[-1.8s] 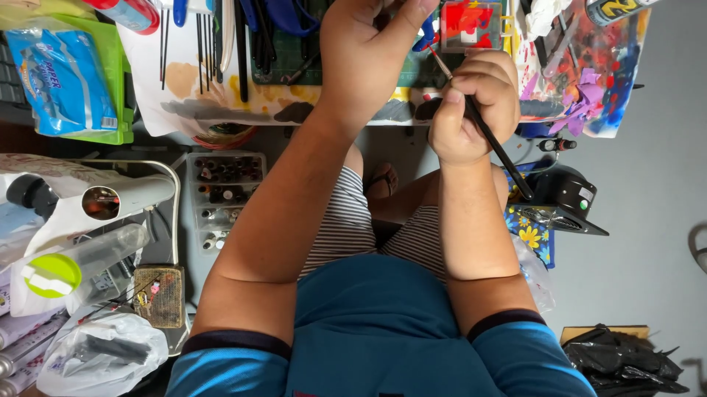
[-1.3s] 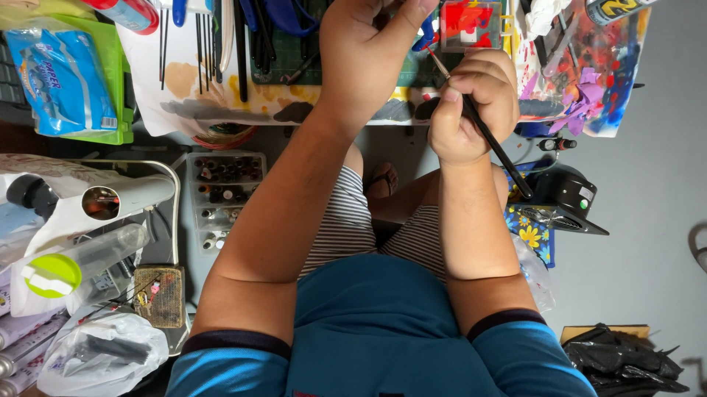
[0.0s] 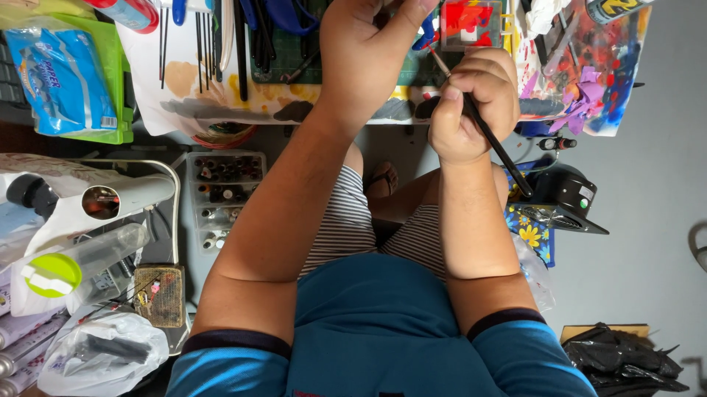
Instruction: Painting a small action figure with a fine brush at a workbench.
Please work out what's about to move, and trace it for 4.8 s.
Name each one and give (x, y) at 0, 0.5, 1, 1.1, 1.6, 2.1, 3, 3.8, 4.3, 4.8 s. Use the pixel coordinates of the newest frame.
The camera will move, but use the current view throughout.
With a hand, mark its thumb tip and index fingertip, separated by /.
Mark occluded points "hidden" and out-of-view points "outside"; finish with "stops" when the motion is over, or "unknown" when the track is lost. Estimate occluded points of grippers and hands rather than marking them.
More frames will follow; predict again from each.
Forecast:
blue and red action figure: (425, 31) (425, 31) (426, 31) (426, 31) (426, 32) (428, 29) outside outside outside outside
black fine paintbrush: (482, 126) (482, 126) (484, 126) (484, 126) (485, 127) (498, 123) (533, 102) (571, 64) (519, 52) (555, 74)
left hand: outside/(393, 28) outside/(401, 24) outside/(402, 22) outside/(402, 23) outside/(399, 25) outside/(409, 16) (416, 5)/outside outside/(423, 8) outside outside
right hand: (456, 86)/(455, 82) (456, 86)/(454, 83) (457, 87)/(457, 86) (457, 86)/(455, 84) (458, 86)/(456, 84) (474, 87)/(468, 89) (516, 62)/(525, 67) (544, 22)/(556, 18) (483, 32)/(489, 28) (530, 40)/(521, 28)

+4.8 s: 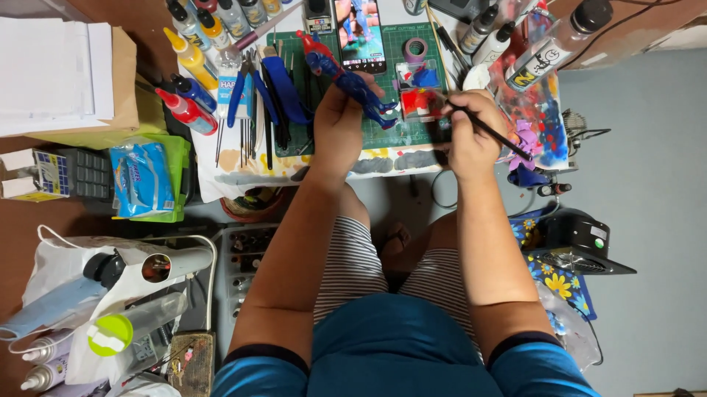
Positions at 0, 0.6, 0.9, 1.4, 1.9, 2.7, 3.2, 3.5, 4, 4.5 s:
blue and red action figure: (347, 81) (352, 87) (368, 94) (376, 87) (373, 77) (382, 82) (382, 84) stops
black fine paintbrush: (485, 127) (478, 151) (462, 156) (477, 145) (457, 151) (453, 144) stops
left hand: (359, 90)/(370, 83) (364, 92)/(383, 93) (371, 101)/(391, 101) (372, 96)/(380, 89) (367, 89)/(372, 95) stops
right hand: (461, 108)/(452, 102) (452, 132)/(451, 131) (438, 138)/(439, 140) (455, 129)/(457, 129) (430, 133)/(431, 133) (426, 125)/(426, 126) stops

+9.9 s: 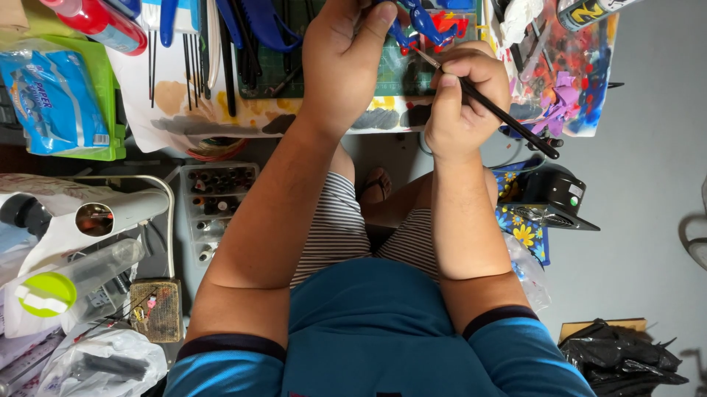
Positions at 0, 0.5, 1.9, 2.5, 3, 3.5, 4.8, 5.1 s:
blue and red action figure: (413, 13) (412, 13) outside outside outside outside outside outside
black fine paintbrush: (487, 103) (491, 103) (499, 62) (539, 103) (523, 124) (510, 116) stops
left hand: (385, 9)/(390, 13) (384, 10)/(391, 11) (362, 2)/outside (375, 5)/(387, 0) (384, 10)/(397, 3) stops
right hand: (452, 72)/(448, 73) (459, 71)/(454, 73) (465, 43)/(463, 46) (515, 71)/(518, 69) (493, 94)/(491, 93) (479, 85)/(477, 85) stops

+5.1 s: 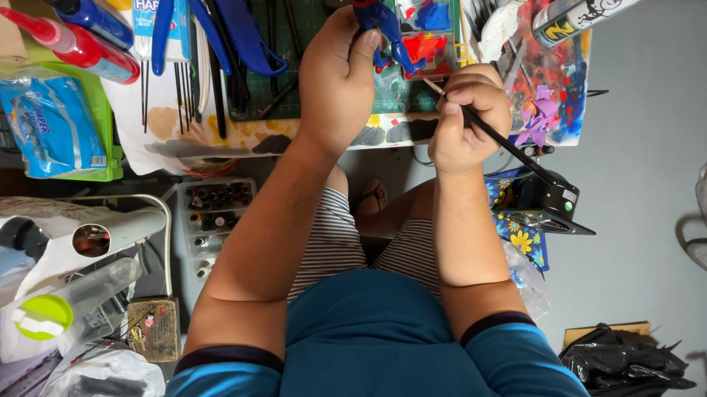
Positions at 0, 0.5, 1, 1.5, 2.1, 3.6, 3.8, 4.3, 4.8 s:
black fine paintbrush: (487, 130) (488, 129) (490, 130) (492, 129) (496, 130) (496, 131) (493, 129) (496, 130) (504, 129)
right hand: (454, 101)/(455, 100) (455, 100)/(453, 100) (456, 99)/(455, 100) (459, 97)/(458, 99) (462, 96)/(461, 99) (462, 98)/(461, 100) (459, 99)/(457, 101) (462, 97)/(460, 100) (468, 95)/(466, 100)

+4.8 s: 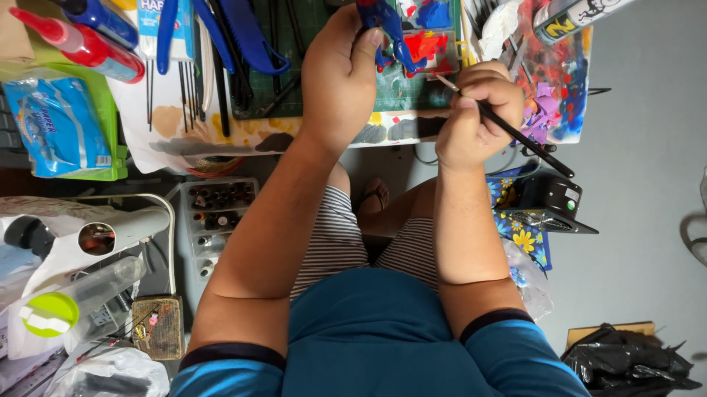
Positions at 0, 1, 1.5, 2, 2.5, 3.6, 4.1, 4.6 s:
blue and red action figure: (384, 20) (376, 7) (366, 20) (399, 33) (440, 58) outside (335, 8) (336, 11)
black fine paintbrush: (505, 126) (525, 109) (520, 102) (490, 129) (495, 137) (515, 127) (485, 90) (480, 88)
left hand: (369, 34)/(383, 29) (380, 36)/(379, 32) (374, 40)/(389, 40) (388, 55)/(381, 64) (437, 103)/(429, 91) (344, 25)/(353, 33) (337, 31)/(334, 35) (332, 32)/(338, 38)
right hand: (469, 93)/(467, 98) (487, 86)/(488, 86) (495, 66)/(500, 63) (439, 87)/(469, 78) (433, 110)/(468, 97) (520, 79)/(497, 63) (461, 70)/(460, 63) (452, 71)/(450, 69)

